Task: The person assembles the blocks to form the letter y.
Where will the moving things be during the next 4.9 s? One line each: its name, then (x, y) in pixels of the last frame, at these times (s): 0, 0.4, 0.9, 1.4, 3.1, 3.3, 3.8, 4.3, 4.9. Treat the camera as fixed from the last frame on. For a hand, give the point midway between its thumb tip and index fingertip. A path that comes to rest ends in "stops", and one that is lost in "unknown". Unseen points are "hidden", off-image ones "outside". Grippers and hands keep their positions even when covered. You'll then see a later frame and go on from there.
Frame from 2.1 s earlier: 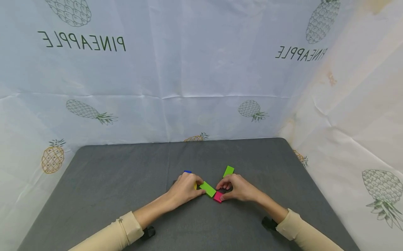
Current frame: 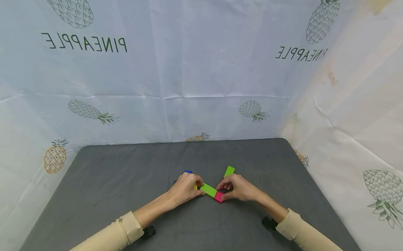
yellow block: (196, 187) (196, 187) (193, 185) (193, 185) (195, 178) stops
left hand: (204, 192) (204, 192) (196, 188) (195, 189) (195, 181) stops

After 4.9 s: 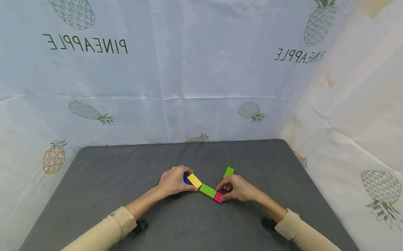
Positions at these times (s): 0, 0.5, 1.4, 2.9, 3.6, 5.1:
left hand: (195, 183) (193, 181) (192, 184) (189, 181) (182, 183) (186, 188)

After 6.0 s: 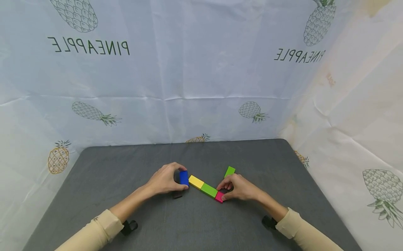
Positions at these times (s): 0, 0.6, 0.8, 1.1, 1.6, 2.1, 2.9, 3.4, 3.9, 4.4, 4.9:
blue block: (184, 178) (201, 197) (202, 201) (208, 208) (210, 212) (210, 212) (210, 212) (213, 211) stops
left hand: (186, 181) (204, 201) (206, 206) (211, 213) (213, 217) (207, 213) (208, 216) stops

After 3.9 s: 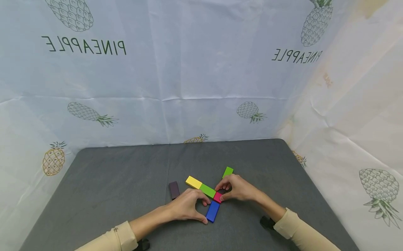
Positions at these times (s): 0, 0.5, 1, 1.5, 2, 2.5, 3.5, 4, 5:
left hand: (210, 216) (210, 216) (209, 216) (209, 215) (209, 216) (209, 215) (208, 214) (191, 198) (175, 195)

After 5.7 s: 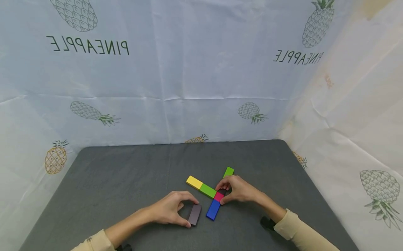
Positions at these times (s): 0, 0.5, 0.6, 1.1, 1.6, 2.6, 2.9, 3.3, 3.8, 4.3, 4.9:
dark purple block: (195, 214) (199, 227) (199, 227) (201, 229) (202, 227) (204, 227) stops
left hand: (195, 219) (200, 232) (200, 233) (202, 233) (202, 231) stops

